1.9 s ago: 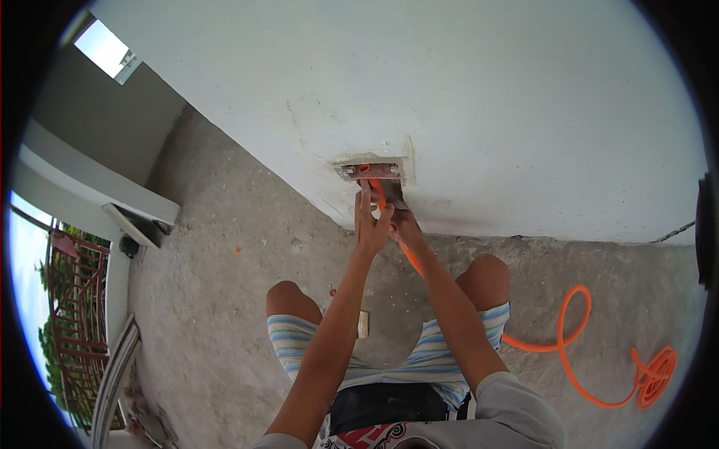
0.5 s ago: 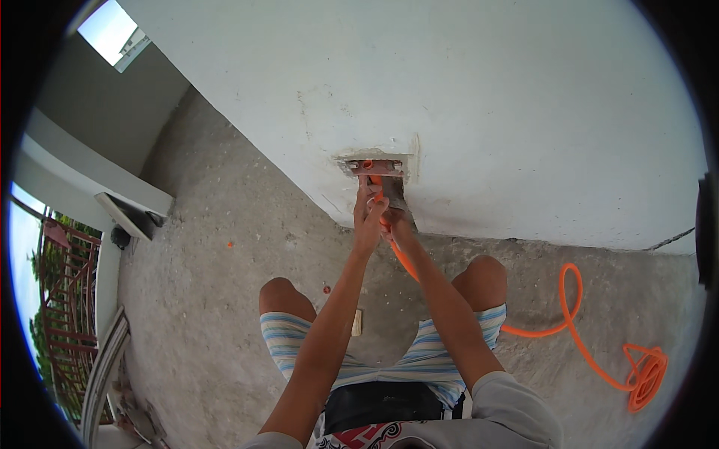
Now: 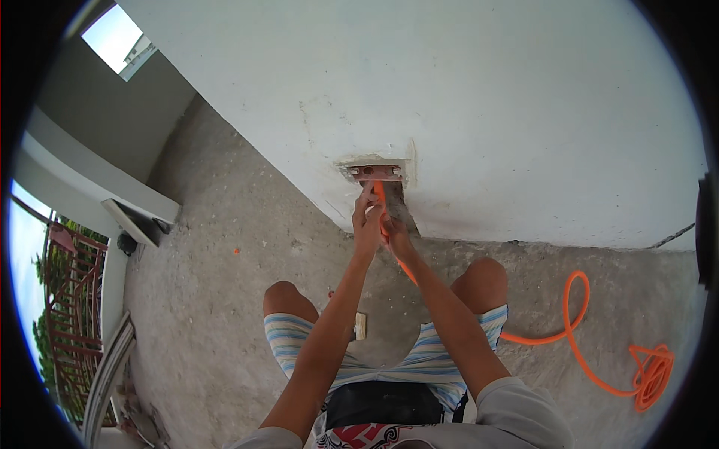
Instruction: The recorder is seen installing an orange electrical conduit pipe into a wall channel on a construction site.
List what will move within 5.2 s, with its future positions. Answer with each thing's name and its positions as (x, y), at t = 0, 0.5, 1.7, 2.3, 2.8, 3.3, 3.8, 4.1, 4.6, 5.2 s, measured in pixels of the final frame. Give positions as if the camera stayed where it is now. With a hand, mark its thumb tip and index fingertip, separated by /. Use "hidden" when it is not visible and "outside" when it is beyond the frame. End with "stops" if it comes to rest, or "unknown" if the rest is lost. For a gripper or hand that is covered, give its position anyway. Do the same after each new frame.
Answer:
orange flexible conduit pipe: (568, 331) (548, 354) (511, 346) (374, 283) (592, 365) (573, 354) (563, 356) (566, 356) (558, 353) (556, 350)
left hand: (380, 206)/(374, 190) (318, 241)/(340, 232) (310, 247)/(334, 241) (344, 220)/(363, 216) (370, 198)/(366, 189) (366, 196)/(361, 174) (374, 202)/(365, 169) (379, 203)/(367, 170) (386, 208)/(367, 170) (391, 202)/(374, 181)
right hand: (385, 212)/(381, 231) (354, 263)/(350, 290) (366, 261)/(360, 293) (385, 245)/(373, 265) (392, 221)/(394, 214) (385, 204)/(389, 200) stops

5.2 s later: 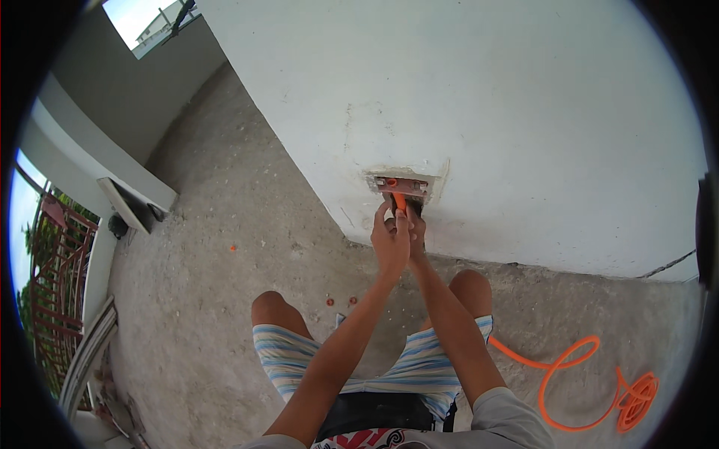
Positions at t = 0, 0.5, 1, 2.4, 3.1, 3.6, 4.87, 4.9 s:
orange flexible conduit pipe: (554, 367) (562, 362) (559, 357) (557, 351) (563, 349) (552, 352) (544, 350) (544, 352)
putty knife with wooden handle: (352, 335) (352, 335) (352, 335) (352, 335) (352, 335) (352, 335) (372, 345) (383, 348)
left hand: (409, 216)/(394, 193) (406, 218)/(390, 190) (397, 228)/(387, 193) (400, 224)/(390, 194) (389, 205)/(385, 183) (394, 217)/(393, 210) (433, 286)/(438, 281) (437, 288)/(443, 283)
right hand: (396, 216)/(400, 208) (394, 219)/(396, 216) (393, 211)/(398, 206) (401, 202)/(390, 207) (390, 227)/(403, 218) (398, 255)/(410, 245) (377, 347)/(379, 342) (393, 353)/(395, 348)

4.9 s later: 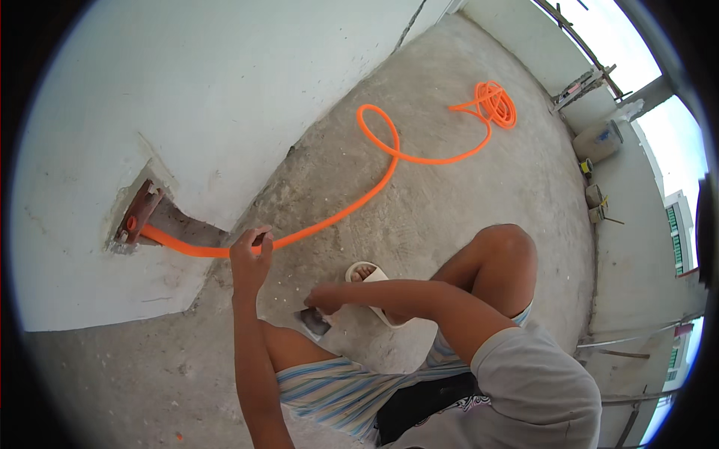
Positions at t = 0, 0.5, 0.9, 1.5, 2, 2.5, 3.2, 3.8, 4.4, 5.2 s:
orange flexible conduit pipe: (397, 155) (411, 143) (402, 167) (406, 168) (359, 232) (375, 234) (378, 245) (364, 224) (350, 220) (347, 218)
putty knife with wooden handle: (315, 320) (519, 251) (519, 251) (519, 251) (519, 251) hidden hidden hidden hidden hidden
left hand: (268, 237)/(266, 229) (297, 219)/(295, 215) (322, 235)/(312, 230) (268, 305)/(263, 302) (301, 278)/(303, 269) (246, 270)/(232, 281) (230, 240)/(219, 244) (227, 247)/(226, 259) (223, 247)/(222, 258) (221, 244)/(219, 256)
right hand: (324, 310)/(319, 307) (486, 214)/(482, 203) (415, 168)/(409, 156) (508, 116)/(505, 109) (359, 207)/(345, 197) (341, 257)/(341, 249) (338, 257)/(331, 252) (334, 243)/(328, 237) (388, 208)/(392, 200) (396, 194)/(403, 190)

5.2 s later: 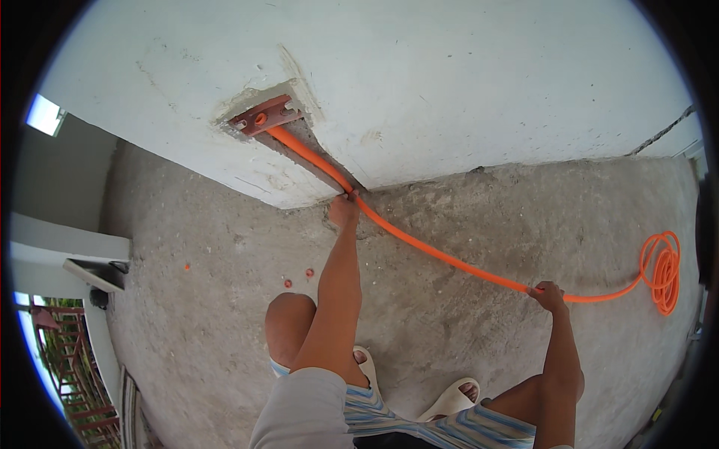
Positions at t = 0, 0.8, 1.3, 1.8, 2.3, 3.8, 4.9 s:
orange flexible conduit pipe: (472, 271) (469, 270) (482, 263) (456, 252) (461, 253) (547, 248) (467, 238)
left hand: (357, 190)/(348, 197) (354, 192)/(346, 199) (347, 191)/(341, 201) (348, 193)/(340, 201) (350, 194)/(338, 201) (334, 190)/(327, 205) (346, 195)/(342, 208)
right hand: (528, 291)/(537, 294) (531, 295)/(539, 297) (554, 283)/(560, 279) (560, 274)/(567, 269) (558, 273)/(566, 267) (571, 251)/(571, 247) (553, 226)/(571, 226)

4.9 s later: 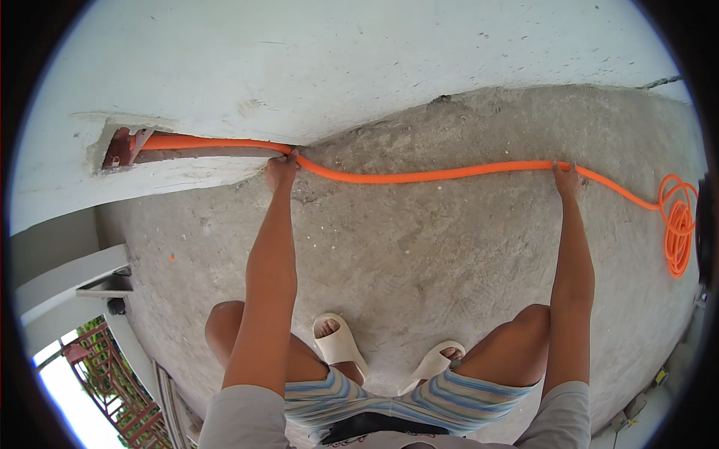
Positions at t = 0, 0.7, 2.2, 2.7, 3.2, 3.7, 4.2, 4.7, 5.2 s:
orange flexible conduit pipe: (449, 174) (470, 172) (657, 246) (657, 246) (657, 246) (657, 246) (657, 246) (657, 246) (666, 224)
putty knife with wooden handle: hidden hidden (585, 392) (513, 399) (491, 402) (587, 389) hidden (681, 193) (652, 211)
left hand: (296, 150)/(295, 166) (297, 151)/(294, 164) (558, 183)/(510, 184) (613, 251)/(592, 228) (629, 237)/(614, 222) (645, 279)/(634, 269) unknown
right hand: (552, 162)/(574, 162) (540, 166)/(573, 164) (588, 266)/(587, 262) (504, 406)/(504, 403) (486, 398)/(486, 397) (568, 400)/(570, 396) unknown

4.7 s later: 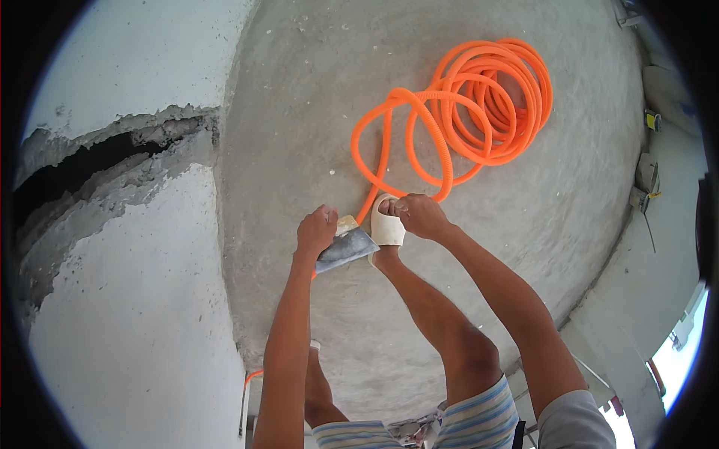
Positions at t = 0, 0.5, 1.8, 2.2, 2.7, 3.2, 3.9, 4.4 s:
orange flexible conduit pipe: (449, 118) (444, 117) (330, 106) (388, 94) (427, 67) (425, 61) (435, 64) (452, 68)
putty knife with wooden handle: (344, 244) (358, 241) hidden (280, 194) (280, 191) (281, 192) (214, 190) (133, 107)
left hand: (336, 215)/(328, 218) (369, 219)/(358, 215) (287, 158)/(283, 160) (289, 161)/(281, 164) (285, 170)/(275, 172) (284, 174)/(271, 181) (191, 174)/(181, 170) (105, 34)/(95, 105)
right hand: (404, 212)/(403, 214) (446, 111)/(449, 78) (297, 72)/(294, 68) (320, 111)/(320, 104) (353, 40)/(351, 39) (324, 68)/(335, 41) (325, 77)/(332, 48) (401, 42)/(402, 40)

